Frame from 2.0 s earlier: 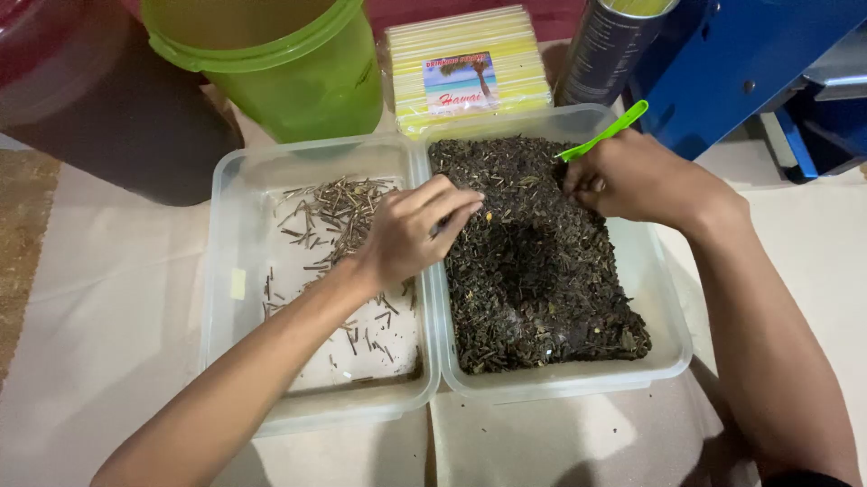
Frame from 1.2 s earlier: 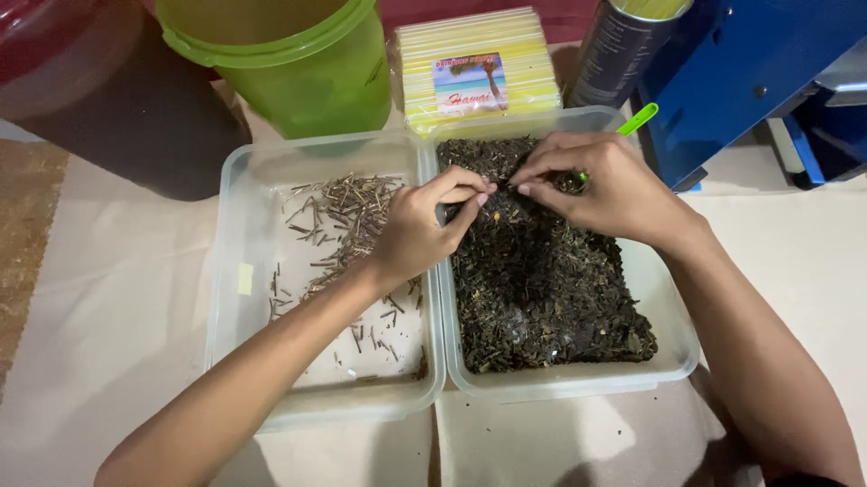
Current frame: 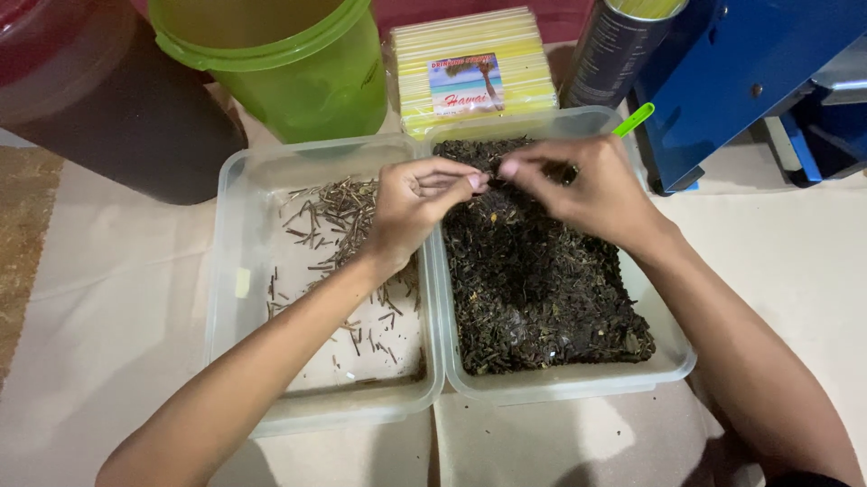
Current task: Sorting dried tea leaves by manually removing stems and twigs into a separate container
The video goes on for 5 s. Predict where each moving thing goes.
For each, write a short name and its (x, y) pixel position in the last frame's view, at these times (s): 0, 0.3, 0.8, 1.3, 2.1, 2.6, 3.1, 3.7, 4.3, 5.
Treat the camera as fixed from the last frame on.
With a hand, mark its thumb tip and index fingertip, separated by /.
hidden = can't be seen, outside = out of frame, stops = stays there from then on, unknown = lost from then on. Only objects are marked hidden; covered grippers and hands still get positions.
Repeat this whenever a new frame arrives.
right hand: (507, 172)/(507, 175) (523, 172)/(517, 165) (509, 192)/(509, 180) (521, 184)/(519, 182) (518, 171)/(512, 168) (514, 190)/(515, 190) (521, 200)/(521, 195) (520, 184)/(507, 172) (522, 167)/(507, 155) (512, 184)/(502, 182)

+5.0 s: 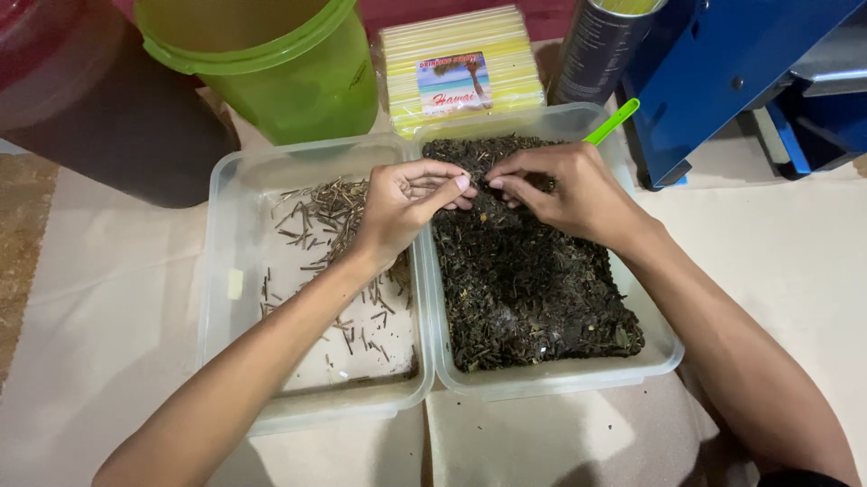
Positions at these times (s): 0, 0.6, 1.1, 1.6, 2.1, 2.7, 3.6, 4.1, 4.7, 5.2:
green plastic scoop: (607, 127) (607, 127) (607, 127) (607, 127) (607, 127) (607, 127) (607, 127) (592, 142) (576, 159) (582, 126)
pinch of tea stems: (470, 177) (480, 181) (485, 196) (479, 205) (482, 205) (481, 200) (379, 214) hidden hidden hidden
left hand: (469, 184)/(473, 176) (465, 191)/(471, 178) (479, 200)/(480, 183) (479, 212)/(481, 198) (481, 207)/(485, 199) (478, 205)/(481, 195) (381, 220)/(379, 215) (419, 200)/(413, 179) (463, 186)/(466, 175) (468, 174)/(479, 148)
right hand: (497, 182)/(486, 180) (497, 193)/(484, 161) (497, 205)/(494, 196) (489, 215)/(475, 202) (484, 207)/(480, 209) (490, 203)/(485, 203) (393, 224)/(382, 218) (571, 148)/(561, 126) (575, 165)/(571, 155) (582, 114)/(602, 117)

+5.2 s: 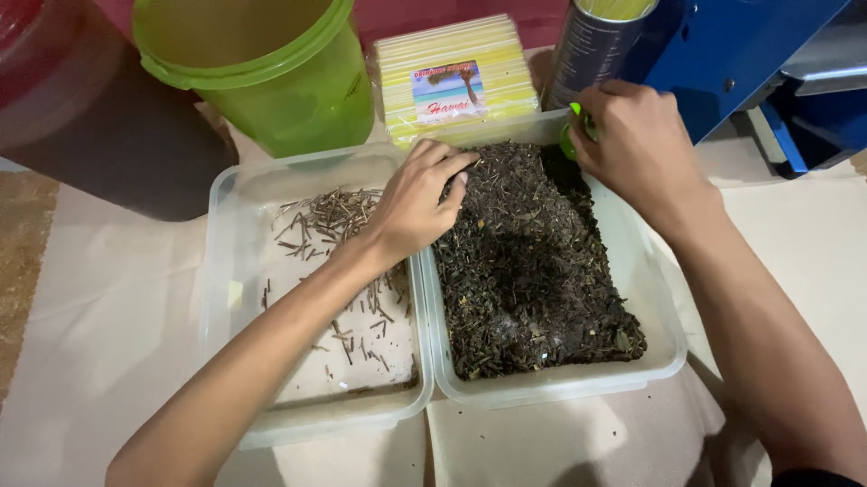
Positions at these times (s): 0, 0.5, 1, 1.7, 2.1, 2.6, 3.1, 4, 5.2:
green plastic scoop: (574, 130) (560, 137) (535, 144) (558, 154) (555, 198) (546, 208) (509, 153) (526, 307) (531, 208)
left hand: (464, 180)/(474, 155) (477, 173)/(484, 159) (471, 166)/(484, 162) (471, 170)/(484, 158) (469, 170)/(485, 165) (457, 158)/(474, 159) (448, 153)/(469, 150) (451, 155)/(473, 156) (457, 160)/(472, 154)
right hand: (575, 118)/(595, 121) (560, 133)/(555, 137) (523, 149)/(522, 155) (565, 168)/(562, 153) (548, 204)/(536, 199) (541, 189)/(521, 183) (524, 160)/(516, 147) (552, 311)/(535, 306) (560, 225)/(565, 223)

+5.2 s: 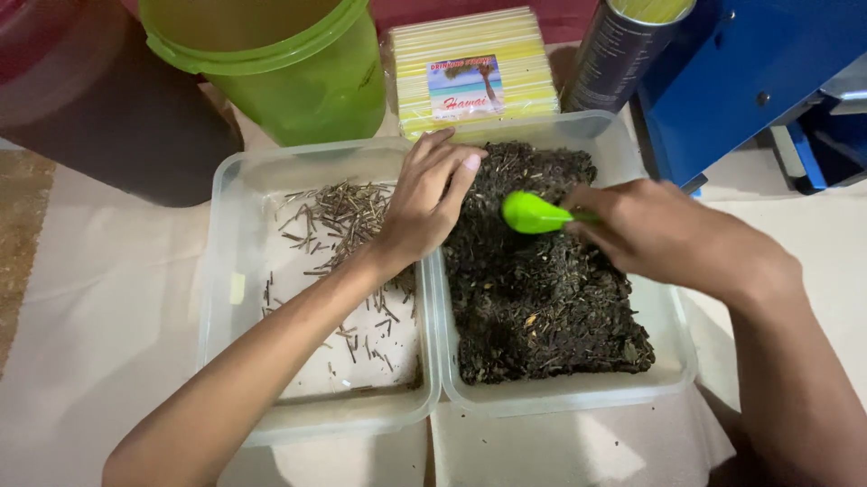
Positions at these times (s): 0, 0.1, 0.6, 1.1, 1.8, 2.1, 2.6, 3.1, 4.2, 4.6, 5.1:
green plastic scoop: (545, 214) (551, 198) (607, 242) (606, 231) (577, 200) (567, 155) (604, 148) stops
left hand: (472, 162)/(487, 155) (477, 170)/(489, 157) (482, 181)/(490, 166) (510, 204)/(521, 186) (499, 188)/(498, 171) (501, 192)/(499, 158) (493, 188)/(489, 189) (492, 192)/(496, 192) (502, 208)/(516, 172) (499, 209)/(528, 173) (499, 200)/(496, 204)
right hand: (574, 234)/(579, 232) (586, 213)/(574, 202) (633, 252)/(623, 244) (636, 237)/(630, 229) (597, 210)/(582, 193) (563, 177)/(541, 132) (588, 173)/(600, 70) (558, 199)/(555, 188) (527, 210)/(527, 207) (530, 211)/(539, 213) (532, 195)/(532, 189)

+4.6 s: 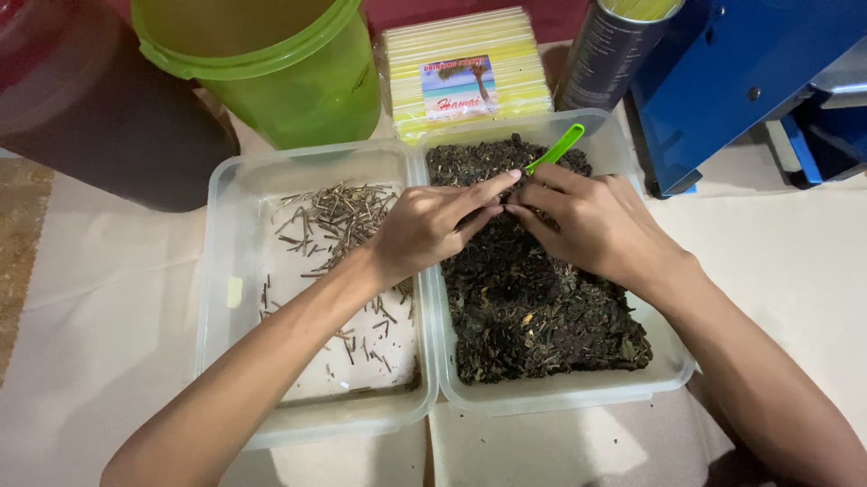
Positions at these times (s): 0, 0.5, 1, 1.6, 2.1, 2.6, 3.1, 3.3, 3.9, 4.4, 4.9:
left hand: (494, 209)/(521, 172) (494, 200)/(491, 203) (489, 197)/(491, 191) (482, 195)/(485, 192) (488, 200)/(493, 197) (484, 194)/(490, 192) (493, 198)/(501, 195) (507, 208)/(512, 205) (500, 204)/(500, 200) stops
right hand: (525, 211)/(534, 212) (527, 195)/(526, 189) (569, 207)/(567, 196) (545, 175)/(542, 158) (530, 185)/(520, 184) (523, 185)/(519, 177) (527, 202)/(528, 195) (524, 214)/(526, 204) (517, 207)/(512, 202) (520, 199)/(517, 195) (520, 197)/(516, 201)

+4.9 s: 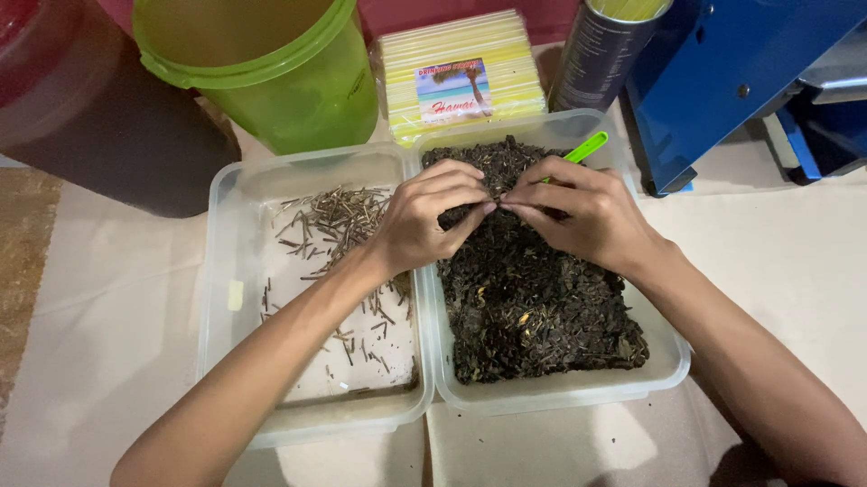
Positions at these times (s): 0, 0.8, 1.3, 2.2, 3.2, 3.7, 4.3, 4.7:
left hand: (492, 204)/(490, 203) (489, 206)/(491, 207) (488, 209)/(492, 208) (486, 205)/(486, 208) (469, 180)/(465, 182) stops
right hand: (511, 199)/(507, 203) (502, 207)/(503, 203) (511, 209)/(503, 207) (509, 208)/(503, 205) (523, 163)/(513, 160) (502, 156)/(489, 150) (533, 151)/(516, 139) (519, 175)/(512, 164)

